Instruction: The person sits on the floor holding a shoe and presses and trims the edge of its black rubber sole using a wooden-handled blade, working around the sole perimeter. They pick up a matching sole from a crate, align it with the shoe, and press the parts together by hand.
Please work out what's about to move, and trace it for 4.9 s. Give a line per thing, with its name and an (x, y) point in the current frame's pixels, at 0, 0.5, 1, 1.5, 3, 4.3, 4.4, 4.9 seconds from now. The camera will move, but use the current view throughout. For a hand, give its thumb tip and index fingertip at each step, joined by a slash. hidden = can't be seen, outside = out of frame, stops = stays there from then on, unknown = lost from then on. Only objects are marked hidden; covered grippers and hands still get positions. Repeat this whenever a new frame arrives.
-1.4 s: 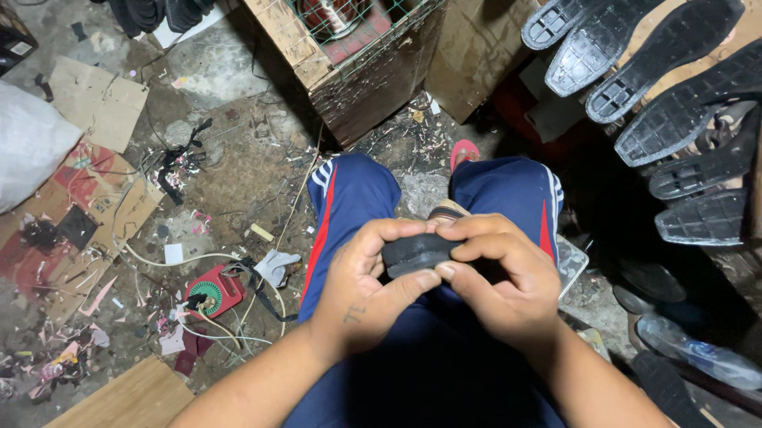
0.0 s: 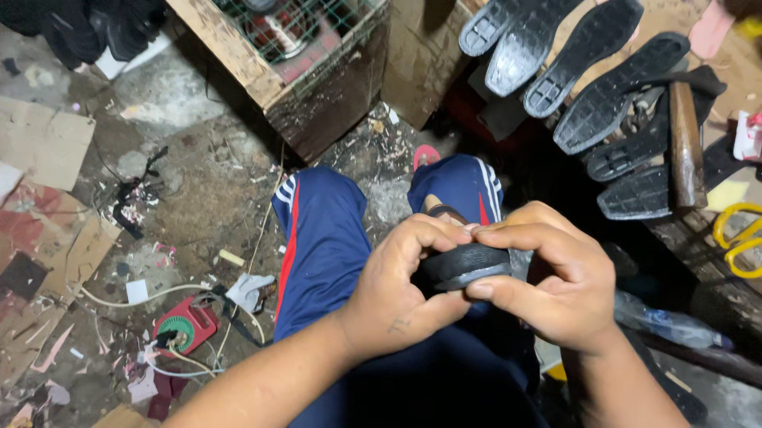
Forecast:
black shoe with brown strap: (458, 259) (412, 237) (412, 237) (413, 241) (384, 224) (401, 201) stops
wooden-handled cobbler's hammer: (685, 131) (685, 131) (685, 131) (685, 131) (685, 131) (685, 131) (685, 131) (685, 146)
left hand: (470, 300)/(451, 246) (421, 274)/(440, 208) (425, 267)/(446, 215) (421, 274)/(438, 217) (358, 262)/(338, 216) (357, 213)/(342, 191) (367, 219)/(345, 191) (356, 192)/(342, 175)
right hand: (479, 289)/(490, 238) (485, 247)/(490, 219) (481, 245)/(483, 216) (479, 252)/(480, 222) (420, 231)/(429, 184) (493, 147)/(515, 112) (615, 123)/(652, 98) (720, 109)/(682, 120)

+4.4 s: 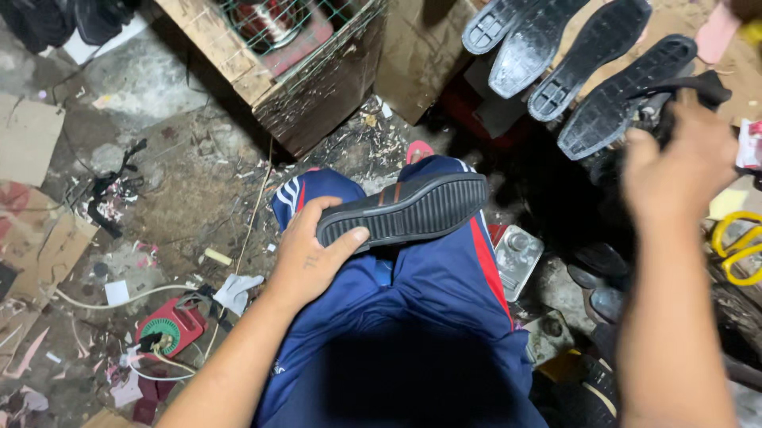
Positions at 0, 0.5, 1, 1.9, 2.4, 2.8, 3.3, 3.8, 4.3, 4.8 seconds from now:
black shoe with brown strap: (405, 212) (399, 210) (390, 209) (399, 210) (408, 212) (395, 250) (376, 269) (369, 254) (364, 250) (373, 255)
wooden-handled cobbler's hammer: (688, 119) (721, 166) (429, 226) (651, 335) (498, 239) (544, 281) (463, 253) (422, 230) (423, 217) (431, 201)
left hand: (365, 232)/(341, 202) (355, 204)/(339, 185) (349, 193)/(338, 177) (353, 191)/(342, 175) (365, 221)/(356, 175) (355, 235)/(355, 194) (345, 227)/(351, 210) (349, 218)/(345, 198) (347, 218)/(345, 196) (333, 171)/(345, 200)
right hand: (626, 134)/(666, 110) (735, 123)/(694, 133) (455, 275)/(463, 244) (466, 284)/(485, 264) (490, 289)/(504, 281) (529, 282)/(515, 274) (442, 258)/(446, 268) (404, 255)/(421, 245) (402, 229)/(414, 231) (412, 226)/(418, 227)

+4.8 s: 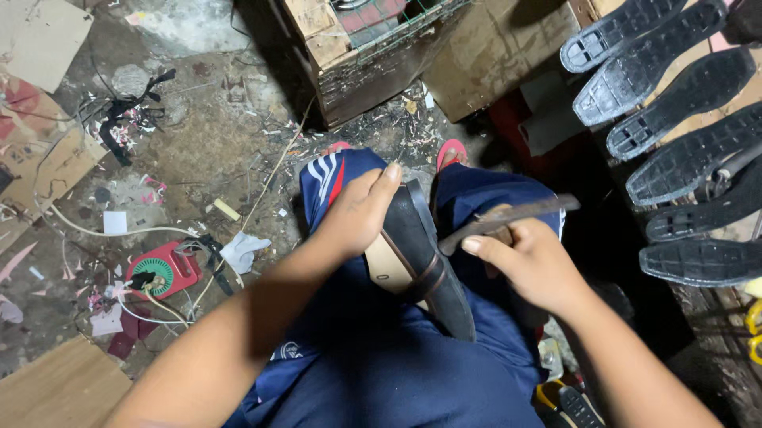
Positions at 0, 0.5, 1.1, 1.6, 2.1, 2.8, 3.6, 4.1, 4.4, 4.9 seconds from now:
black shoe with brown strap: (417, 259) (411, 241) (424, 249) (435, 280) (403, 287) (346, 288) (368, 202) (370, 185) (383, 197) (438, 270)
wooden-handled cobbler's hammer: (502, 224) (492, 179) (503, 158) (616, 301) (540, 285) (484, 354) (473, 259) (461, 220) (470, 252) (564, 338)
left hand: (398, 164)/(397, 194) (392, 153)/(397, 172) (417, 165)/(413, 185) (447, 328)/(438, 232) (413, 327)/(406, 271) (332, 327)/(356, 280) (373, 255)/(360, 197) (385, 247)/(357, 193) (379, 258)/(381, 210) (374, 172)/(429, 185)
right hand: (466, 241)/(469, 241) (446, 215)/(456, 209) (460, 184)/(474, 187) (549, 313)/(583, 316) (490, 305)/(515, 307) (421, 380)/(455, 362) (427, 272)/(446, 278) (416, 232)/(434, 240) (436, 250)/(447, 238) (526, 335)/(533, 325)

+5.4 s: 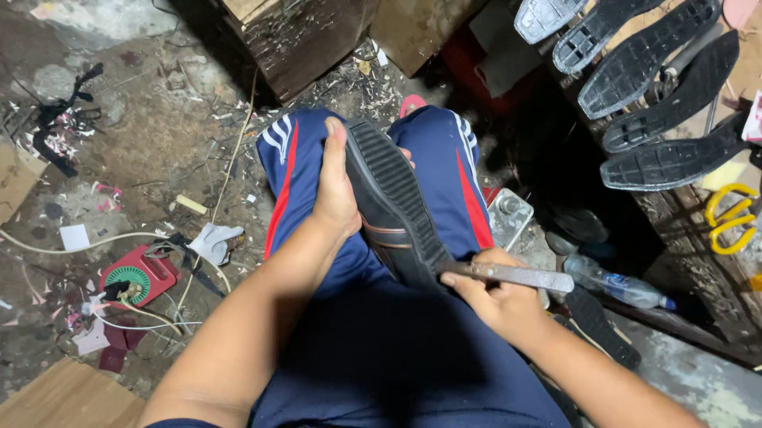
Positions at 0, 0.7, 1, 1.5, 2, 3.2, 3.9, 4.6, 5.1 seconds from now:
black shoe with brown strap: (395, 204) (393, 190) (401, 200) (372, 187) (352, 200) (351, 187) (349, 184) (357, 200) (404, 226)
wooden-handled cobbler's hammer: (500, 275) (478, 249) (470, 188) (459, 174) (432, 166) (394, 87) (398, 58) (474, 170) (540, 212)
left hand: (323, 113)/(399, 145) (328, 93)/(401, 121) (331, 96)/(404, 122) (318, 50)/(372, 102) (309, 58)/(327, 74) (296, 58)/(335, 88) (288, 51)/(326, 108) (393, 187)/(342, 125) (441, 271)/(393, 182)
right hand: (453, 281)/(477, 284) (424, 245)/(453, 242) (426, 220)/(435, 214) (409, 187)/(416, 191) (375, 170)/(394, 170) (335, 107)/(355, 104) (343, 81)/(361, 85) (431, 189)/(442, 186) (453, 250)/(486, 234)

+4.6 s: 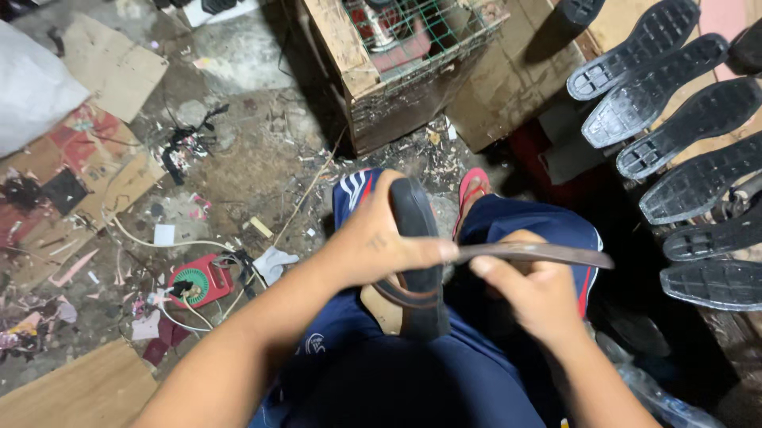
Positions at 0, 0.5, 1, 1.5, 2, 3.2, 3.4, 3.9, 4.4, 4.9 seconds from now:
black shoe with brown strap: (414, 262) (452, 293) (457, 275) (448, 295) (470, 281) (459, 272) (455, 268) (450, 265) (449, 278) (432, 270)
wooden-handled cobbler's hammer: (524, 256) (582, 310) (677, 328) (588, 305) (611, 354) (553, 293) (532, 259) (516, 245) (519, 214) (506, 230)
left hand: (448, 257)/(414, 196) (479, 344)/(448, 253) (477, 322)/(464, 225) (479, 327)/(482, 258) (479, 337)/(498, 277) (433, 197)/(423, 191) (432, 199)/(422, 191) (431, 197)/(422, 190) (424, 203)/(429, 195) (433, 194)/(418, 193)
right hand: (481, 265)/(491, 264) (494, 327)/(528, 319) (592, 322)/(594, 317) (511, 328)/(541, 320) (554, 360)/(567, 358) (503, 309)/(526, 311) (482, 282)/(498, 279) (466, 262)/(477, 258) (444, 260)/(448, 235) (465, 259)/(471, 260)

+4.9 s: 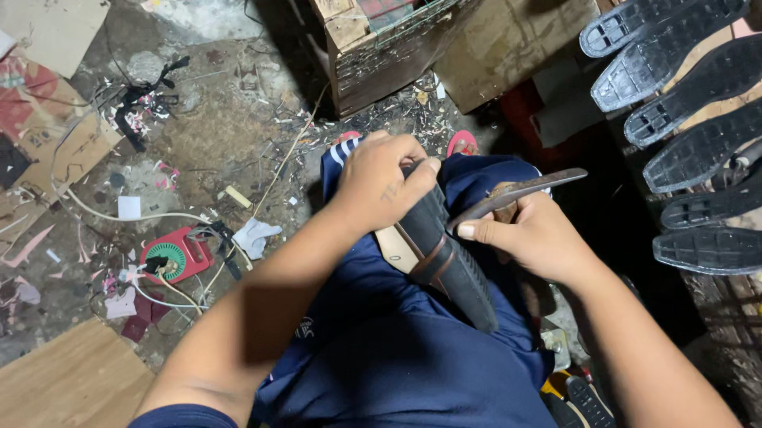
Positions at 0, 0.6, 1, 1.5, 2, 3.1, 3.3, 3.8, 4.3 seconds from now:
black shoe with brown strap: (436, 247) (427, 227) (434, 231) (446, 229) (461, 165) (468, 207) (473, 207) (480, 206) (484, 207)
wooden-handled cobbler's hammer: (512, 202) (487, 182) (517, 162) (485, 149) (522, 268) (530, 227) (667, 404) (449, 218) (490, 210)
left hand: (438, 165)/(420, 164) (420, 143)/(412, 144) (417, 146)/(409, 162) (422, 142)/(425, 141) (437, 226)/(421, 167) (417, 233)/(424, 175) (424, 234)/(431, 170) (420, 231)/(433, 171) (438, 217)/(439, 165)
right hand: (468, 234)/(474, 234) (435, 212)/(452, 205) (459, 189)/(469, 188) (434, 185)/(456, 169) (485, 278)/(491, 253) (516, 282)/(520, 253) (527, 315)/(508, 282) (451, 264)/(467, 239) (500, 278)/(506, 266)

